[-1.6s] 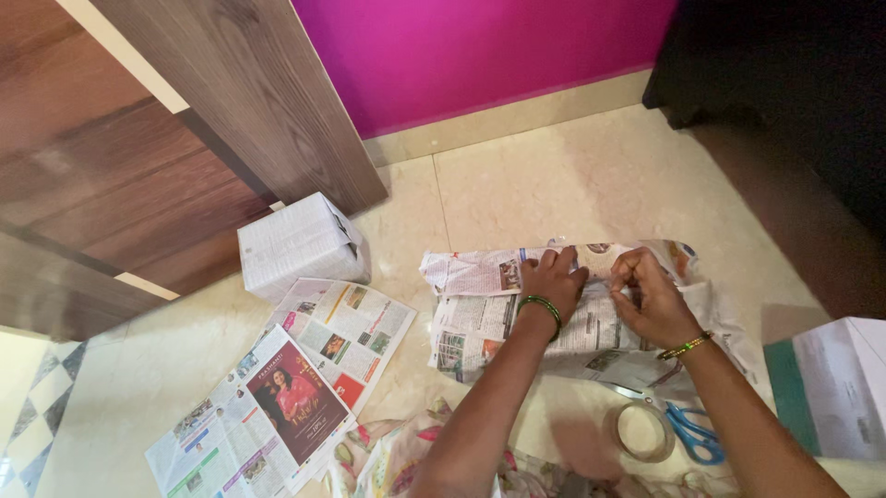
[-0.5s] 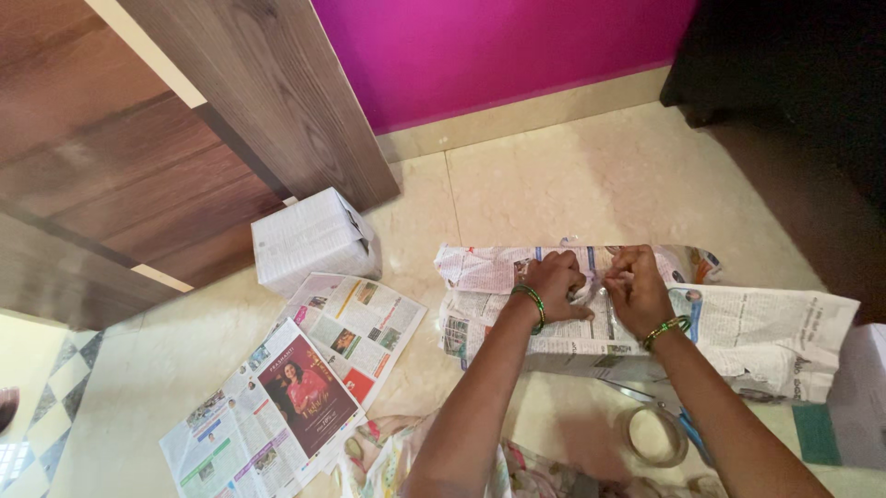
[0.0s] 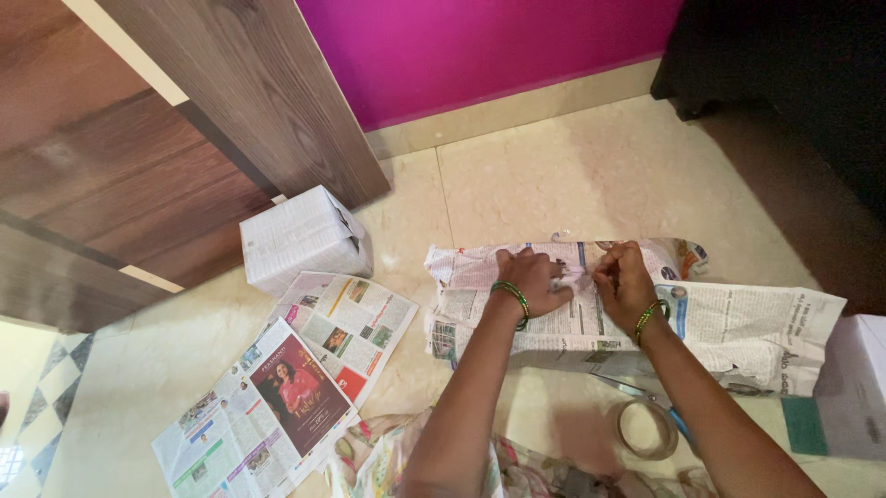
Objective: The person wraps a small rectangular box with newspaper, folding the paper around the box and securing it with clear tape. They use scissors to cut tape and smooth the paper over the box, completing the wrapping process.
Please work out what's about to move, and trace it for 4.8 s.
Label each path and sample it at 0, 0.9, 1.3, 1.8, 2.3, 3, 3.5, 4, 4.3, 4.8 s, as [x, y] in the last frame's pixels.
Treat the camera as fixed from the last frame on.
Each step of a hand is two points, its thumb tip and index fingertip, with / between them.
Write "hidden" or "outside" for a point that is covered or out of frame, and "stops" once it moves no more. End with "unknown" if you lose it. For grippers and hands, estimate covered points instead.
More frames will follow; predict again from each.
left hand: [573, 295]/[557, 285] [497, 314]/[476, 287] [456, 273]/[446, 263] [578, 294]/[570, 282] [571, 277]/[568, 275] stops
right hand: [597, 274]/[608, 262] [599, 275]/[607, 264] [601, 274]/[604, 266] [602, 271]/[608, 260] [618, 277]/[645, 260] [603, 280]/[611, 268] [595, 284]/[605, 261] [595, 282]/[606, 254] [592, 276]/[609, 239] [589, 260]/[621, 253]

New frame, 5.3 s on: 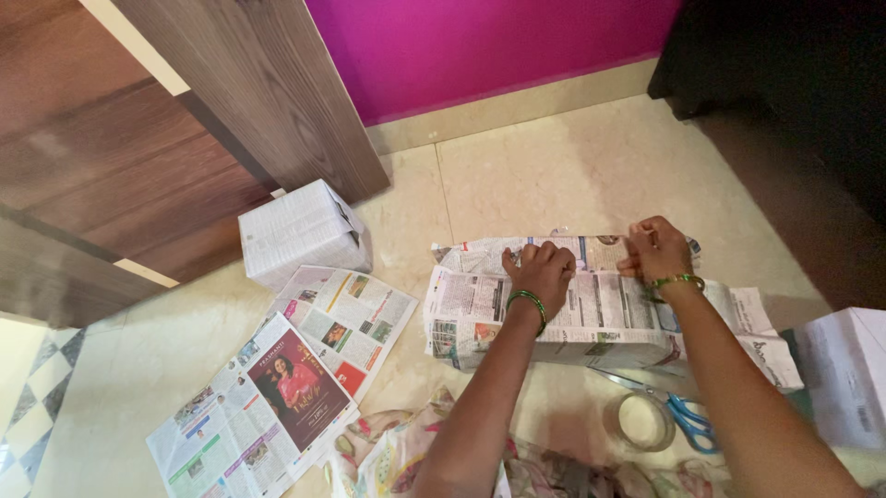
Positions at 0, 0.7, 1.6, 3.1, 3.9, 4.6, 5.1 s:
newspaper-wrapped box: [576, 297] [587, 293] [584, 274] [590, 266] [584, 265] [589, 277] [590, 269]
left hand: [565, 273]/[570, 273] [552, 265]/[558, 239] [549, 250]/[518, 253] [546, 321]/[545, 302] [577, 359]/[566, 318] [538, 313]/[548, 280] [542, 299]/[557, 273]
right hand: [634, 229]/[635, 234] [604, 363]/[617, 332] [618, 309]/[631, 272] [632, 309]/[638, 288] [597, 285]/[599, 276] [681, 449]/[665, 451] [598, 400]/[601, 393]

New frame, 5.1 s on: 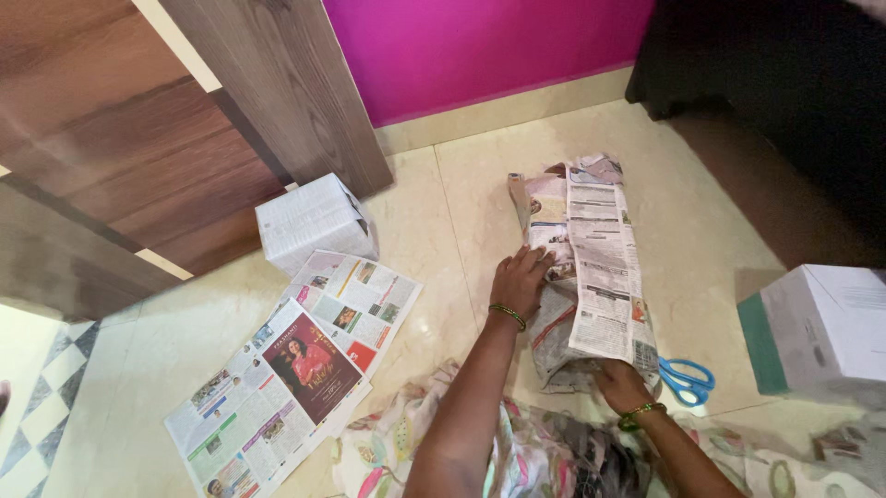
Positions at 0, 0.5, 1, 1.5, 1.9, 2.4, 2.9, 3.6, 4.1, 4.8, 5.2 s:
newspaper-wrapped box: [581, 252] [571, 232] [572, 220] [573, 223] [576, 223] [570, 218] [570, 222] [573, 223] stops
left hand: [539, 278]/[553, 254] [543, 270]/[551, 242] [559, 291]/[580, 256] [558, 286]/[563, 249] [564, 294]/[569, 265] [575, 311]/[573, 263] [582, 323]/[578, 276] [560, 298]/[559, 290] [551, 301]/[549, 305] [590, 264]/[580, 237] [580, 259]/[584, 237]
right hand: [593, 374]/[595, 369] [605, 284]/[609, 273] [604, 313]/[623, 290] [617, 282]/[625, 269] [623, 315]/[631, 308] [673, 258]/[668, 251] [600, 262]/[598, 242] [587, 262]/[587, 231] [582, 268]/[587, 231] [589, 254]/[590, 231] [586, 270]/[592, 231]

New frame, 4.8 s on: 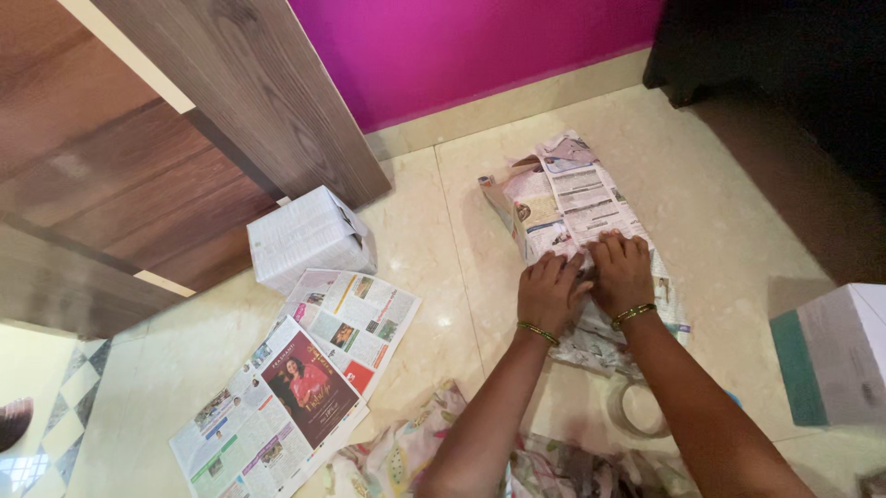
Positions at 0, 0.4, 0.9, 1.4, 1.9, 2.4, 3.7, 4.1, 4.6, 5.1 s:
right hand: [593, 268]/[593, 243] [589, 288]/[593, 245] [569, 248]/[567, 216] [546, 215]/[550, 187] [537, 207]/[548, 198] [542, 207]/[549, 201] [599, 304]/[587, 254] [610, 319]/[604, 283] [627, 290]/[646, 269] [636, 269]/[652, 267]

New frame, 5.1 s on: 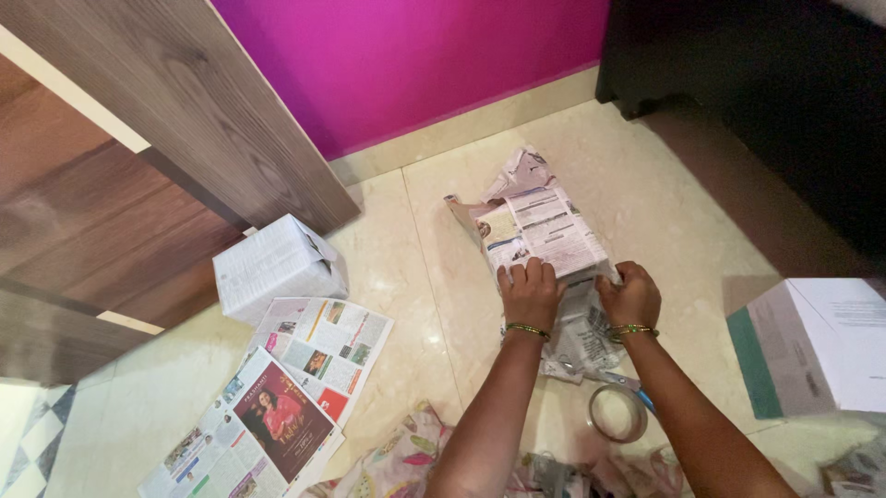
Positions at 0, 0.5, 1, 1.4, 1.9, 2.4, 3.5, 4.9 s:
left hand: [564, 285]/[545, 271] [565, 287]/[547, 271] [555, 278]/[546, 272] [550, 275]/[546, 273] [577, 281]/[552, 269] [550, 267]/[548, 270] [543, 275]/[542, 276] [532, 293]/[532, 287]
right hand: [601, 278]/[616, 276] [600, 284]/[612, 285] [585, 298]/[598, 296] [575, 303]/[589, 288] [562, 301]/[573, 287] [558, 321]/[555, 296] [586, 292]/[593, 243] [592, 298]/[571, 269]

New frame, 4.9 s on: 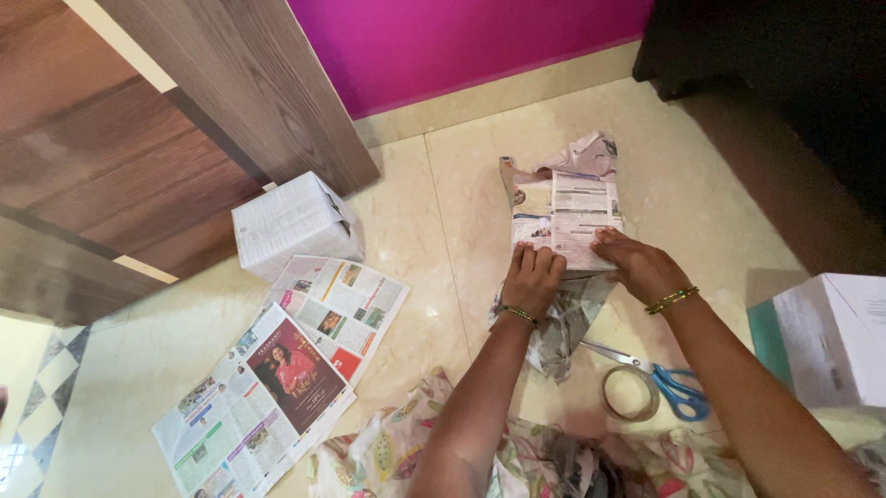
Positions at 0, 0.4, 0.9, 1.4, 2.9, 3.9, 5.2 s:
left hand: [553, 266]/[553, 260] [550, 269]/[553, 260] [508, 257]/[504, 249] [514, 296]/[497, 302] [520, 288]/[508, 277] [545, 295]/[540, 280] [556, 336]/[559, 326]
right hand: [612, 276]/[594, 245] [587, 279]/[595, 233] [563, 274]/[588, 243] [556, 275]/[584, 243] [557, 268]/[583, 243] [552, 278]/[582, 244] [554, 280]/[581, 244]

